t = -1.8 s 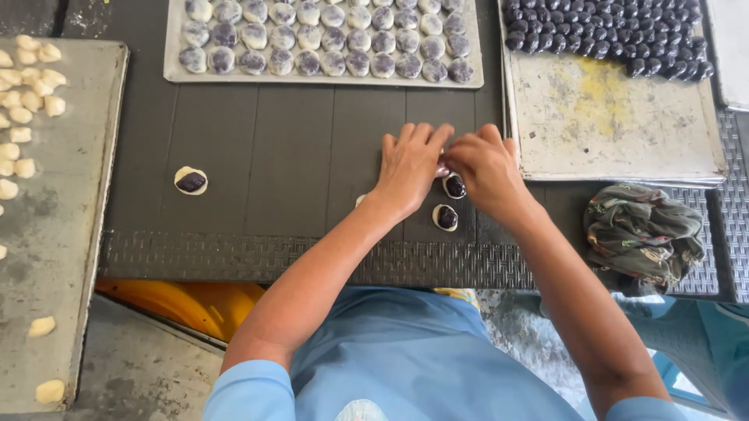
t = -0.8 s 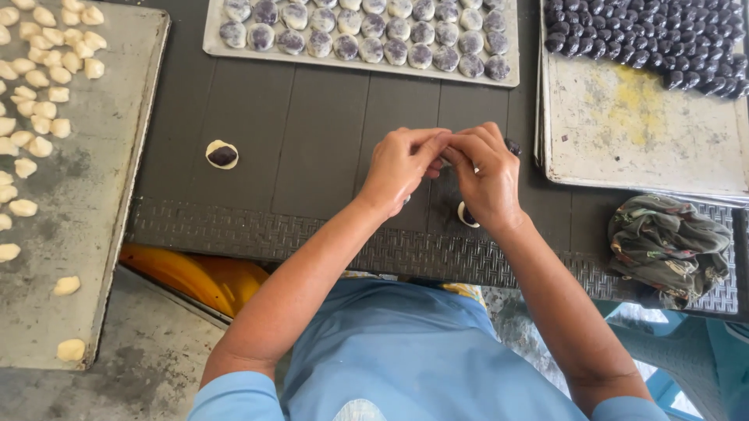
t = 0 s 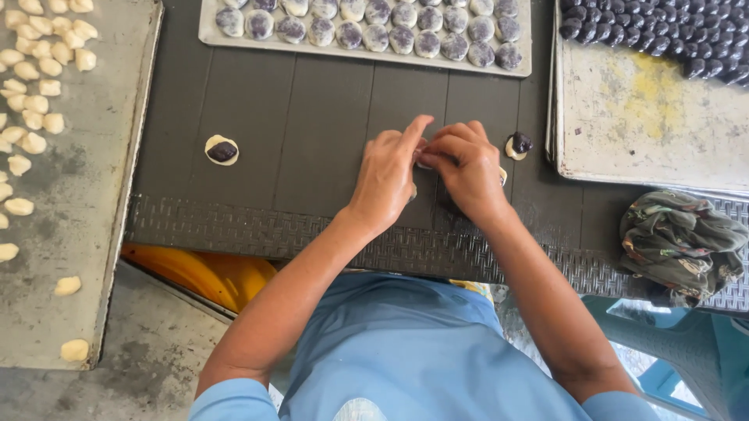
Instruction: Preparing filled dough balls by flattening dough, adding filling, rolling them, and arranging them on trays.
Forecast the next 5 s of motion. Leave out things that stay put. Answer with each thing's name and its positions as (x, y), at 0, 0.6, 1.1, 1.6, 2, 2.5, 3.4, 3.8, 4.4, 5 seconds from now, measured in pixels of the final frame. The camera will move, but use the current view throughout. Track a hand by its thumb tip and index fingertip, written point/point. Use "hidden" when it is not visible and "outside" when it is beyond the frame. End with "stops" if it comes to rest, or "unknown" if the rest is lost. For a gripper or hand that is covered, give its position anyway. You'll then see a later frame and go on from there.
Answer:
dough round with purple filling: (501, 175) (501, 175) (501, 175) (504, 179) (505, 182) (512, 168) (506, 172) (497, 166) (488, 165) (485, 168)
left hand: (416, 155)/(429, 121) (419, 161)/(423, 148) (423, 166)/(431, 140) (490, 182)/(493, 166) (483, 183)/(488, 173) (511, 167)/(505, 163) (500, 168)/(504, 157) (482, 164)/(503, 132) (477, 165)/(486, 155) (472, 174)/(473, 158)
right hand: (423, 159)/(432, 152) (430, 140)/(433, 131) (452, 92)/(456, 41) (500, 164)/(503, 163) (494, 194)/(504, 172) (494, 183)/(515, 155) (500, 178)/(510, 167) (493, 170)/(499, 161) (486, 167)/(492, 165) (473, 105)/(472, 60)

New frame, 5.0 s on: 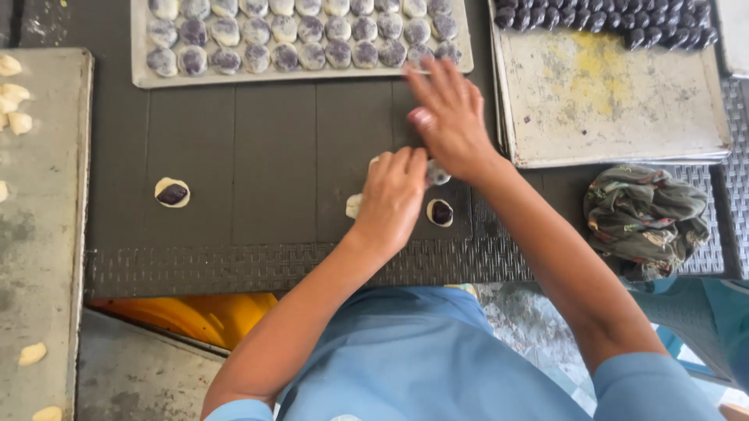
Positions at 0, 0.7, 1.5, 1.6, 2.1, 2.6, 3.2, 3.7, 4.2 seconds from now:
left hand: (428, 179)/(425, 164) (448, 221)/(446, 216) (435, 221)/(432, 218) (438, 223)/(428, 223) (450, 207)/(451, 197) (441, 214)/(449, 191) (427, 220)/(432, 208) (378, 208)/(381, 174) (483, 149)/(489, 120)
right hand: (417, 111)/(410, 65) (445, 206)/(445, 197) (437, 232)/(437, 223) (436, 235)/(436, 218) (451, 219)/(453, 212) (434, 224)/(448, 210) (437, 220)/(442, 217) (385, 201)/(382, 132) (525, 119)/(527, 85)

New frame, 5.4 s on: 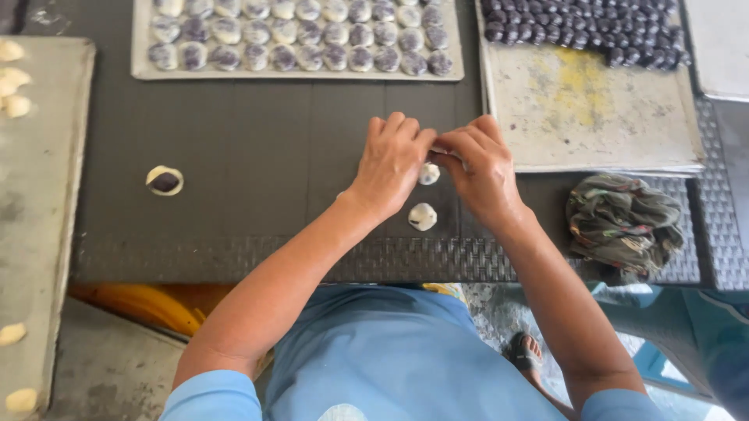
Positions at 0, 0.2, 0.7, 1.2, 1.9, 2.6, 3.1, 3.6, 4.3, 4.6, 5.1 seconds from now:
dough round with purple filling: (434, 149) (391, 151) (321, 154) (302, 173) stops
dough round with purple filling: (165, 180) (165, 180) (165, 180) (165, 180) (165, 180) (166, 179) (166, 185) (190, 187) (309, 141) (315, 129) (313, 133)
left hand: (431, 149)/(431, 142) (402, 143)/(398, 144) (310, 144)/(317, 145) (280, 175)/(267, 132) (275, 185)/(277, 170) (156, 188)/(143, 177) (161, 192)/(134, 190) (202, 180)/(201, 174) (310, 129)/(318, 128) (307, 134)/(307, 101) (304, 141)/(306, 122)
right hand: (432, 159)/(437, 143) (385, 168)/(390, 130) (302, 172)/(298, 142) (289, 176)/(295, 171) (289, 179)/(290, 176) (178, 160)/(167, 152) (173, 187)/(160, 164) (166, 208)/(150, 170) (308, 140)/(307, 131) (312, 137)/(320, 130) (320, 135)/(324, 128)

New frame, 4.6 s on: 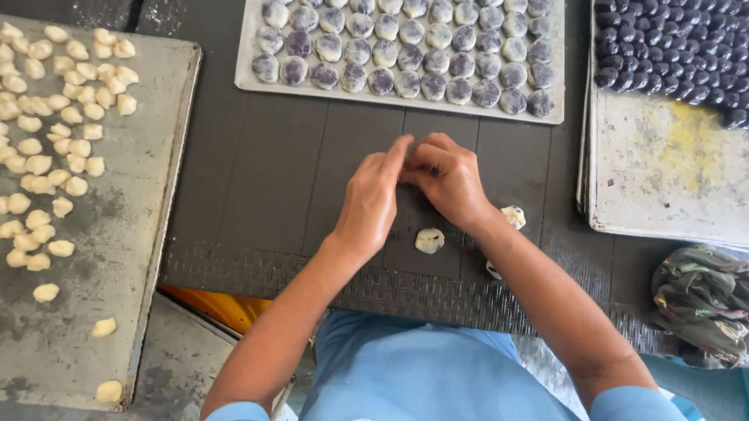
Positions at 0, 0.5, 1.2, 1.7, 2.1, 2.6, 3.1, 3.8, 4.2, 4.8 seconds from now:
dough round with purple filling: (381, 211) (381, 211) (381, 211) (391, 116) outside outside outside outside outside outside
dough round with purple filling: (407, 167) (406, 170) (394, 177) (431, 117) outside outside outside outside stops
left hand: (398, 171)/(406, 139) (395, 178)/(400, 159) (376, 208)/(367, 182) (393, 117)/(392, 104) outside outside outside outside outside (445, 127)/(449, 112)
right hand: (401, 171)/(411, 167) (407, 170)/(413, 163) (375, 145)/(371, 96) (424, 112)/(421, 103) (403, 44)/outside outside outside outside (412, 16)/outside (458, 58)/outside

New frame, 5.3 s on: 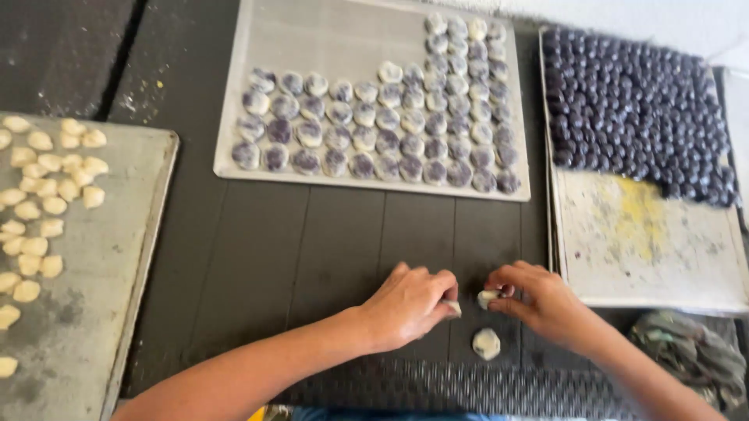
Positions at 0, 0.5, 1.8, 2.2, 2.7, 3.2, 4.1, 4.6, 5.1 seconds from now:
dough round with purple filling: (452, 308) (387, 54) (393, 62) stops
dough round with purple filling: (488, 299) (412, 51) hidden hidden (415, 64) stops
dough round with purple filling: (486, 343) (486, 343) (486, 343) (486, 343) (457, 239) (418, 31) hidden hidden (415, 66)
filled dough ball: (418, 325) (418, 325) (418, 325) (419, 322) (413, 199) (394, 35) (401, 36) (397, 47) (392, 63)
left hand: (451, 304)/(447, 290) (378, 41)/(387, 32) (377, 74)/(383, 36) (424, 326)/(426, 301) (412, 193)/(411, 190) (376, 33)/(382, 37) (395, 29)/(401, 15) (316, 196)/(332, 181) outside
right hand: (488, 300)/(487, 284) (416, 39)/(417, 33) (387, 78)/(402, 43) (485, 320)/(480, 290) (459, 224)/(452, 216) (423, 15)/(420, 11) (393, 48)/(413, 21) (353, 92)/(361, 36) (199, 370)/(183, 360)

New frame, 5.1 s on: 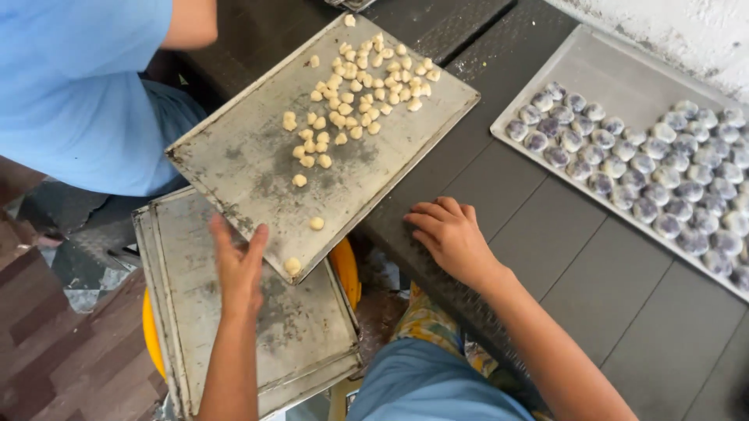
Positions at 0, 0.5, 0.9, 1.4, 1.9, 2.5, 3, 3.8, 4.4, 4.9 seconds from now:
metal tray of plain dough pieces: (322, 143) (318, 147) (277, 193) (362, 212) (388, 179) stops
small plain dough piece: hidden hidden hidden hidden hidden hidden (482, 188) (571, 316) stops
small plain dough piece: hidden hidden hidden hidden hidden (513, 223) (510, 217) (580, 264) (645, 307) (645, 307)
small plain dough piece: hidden hidden hidden hidden hidden hidden hidden (578, 225) (653, 297) (653, 297)
small plain dough piece: hidden hidden hidden hidden hidden hidden hidden (530, 215) (540, 304) (540, 304)
small plain dough piece: hidden hidden hidden hidden hidden hidden hidden hidden (564, 226) (642, 283)
small plain dough piece: hidden hidden hidden hidden hidden hidden hidden hidden (500, 203) (608, 307)
left hand: (261, 232)/(208, 220) (242, 219)/(228, 209) (155, 225)/(162, 236) (229, 148)/(235, 135) (361, 122)/(378, 116) (492, 188)/(499, 188) (480, 191)/(482, 188) (526, 219)/(545, 217) (510, 209)/(510, 211) (469, 218)/(473, 216)
right hand: (418, 234)/(412, 222) (467, 263)/(462, 250) (493, 288)/(517, 243) (461, 335)/(483, 290) (504, 264)/(507, 251) (540, 197)/(539, 187) (514, 221)/(515, 212) (592, 229)/(584, 219) (577, 228)/(573, 217) (483, 227)/(486, 226)

